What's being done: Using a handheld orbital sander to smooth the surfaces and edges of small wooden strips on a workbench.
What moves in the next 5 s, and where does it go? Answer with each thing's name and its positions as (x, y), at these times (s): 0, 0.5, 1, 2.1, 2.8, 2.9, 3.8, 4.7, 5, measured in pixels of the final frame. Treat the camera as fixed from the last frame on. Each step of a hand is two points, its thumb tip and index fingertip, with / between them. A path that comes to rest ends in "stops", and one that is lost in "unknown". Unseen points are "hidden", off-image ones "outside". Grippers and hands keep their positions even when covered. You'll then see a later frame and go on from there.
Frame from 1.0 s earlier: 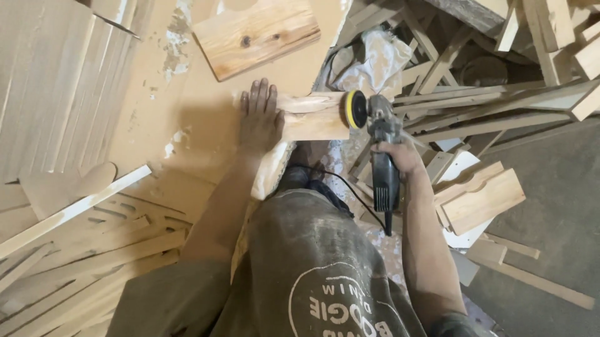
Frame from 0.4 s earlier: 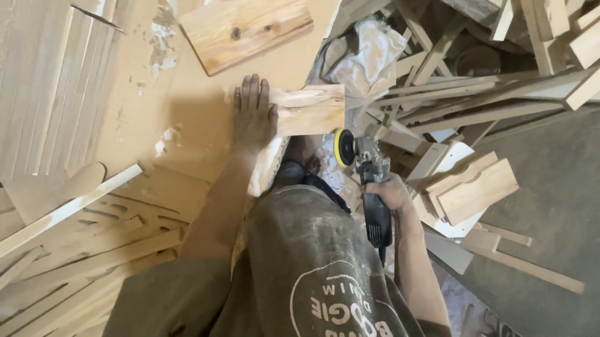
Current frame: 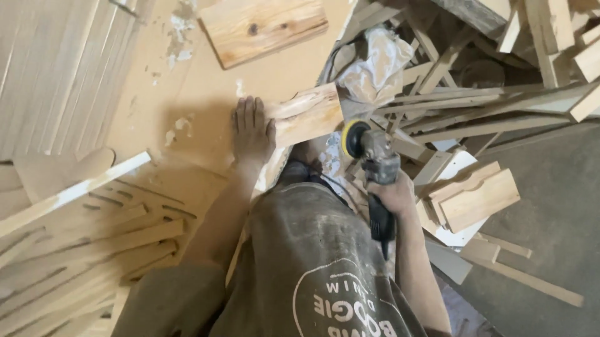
handheld sander with yellow disc: (380, 171) (323, 137) (320, 127) (365, 139) (403, 163) (407, 167) (398, 164) (368, 135) (345, 165)
left hand: (273, 119)/(258, 98) (266, 122)/(256, 101) (265, 121)/(255, 101) (263, 120)/(254, 100) (269, 121)/(259, 101) (287, 126)/(271, 100) (300, 144)/(298, 145) (271, 119)/(262, 97) (271, 119)/(261, 96)
right hand: (365, 185)/(378, 176) (325, 158)/(337, 136) (324, 150)/(334, 128) (356, 161)/(369, 144) (390, 163)/(395, 161) (395, 168)/(398, 164) (380, 172)/(390, 168) (361, 158)/(371, 138) (347, 189)/(356, 166)

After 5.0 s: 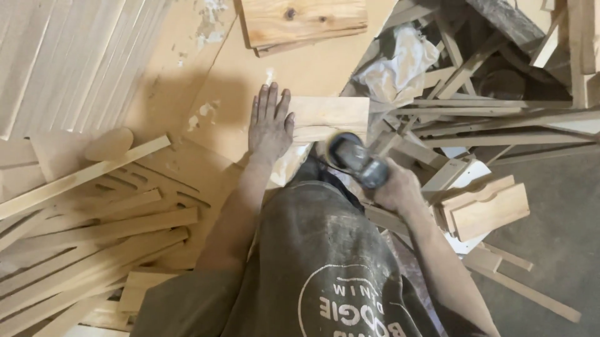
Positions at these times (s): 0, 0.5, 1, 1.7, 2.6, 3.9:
handheld sander with yellow disc: (367, 169) (395, 137) (412, 181) (399, 181) (381, 125) (346, 123)
left hand: (295, 115)/(288, 91) (294, 115)/(288, 91) (301, 118)/(295, 93) (318, 99)/(321, 88) (276, 114)/(266, 95) (275, 114)/(262, 96)
right hand: (368, 193)/(378, 171) (387, 161)/(397, 144) (394, 196)/(410, 189) (383, 198)/(395, 189) (371, 148)/(383, 127) (351, 147)/(362, 124)

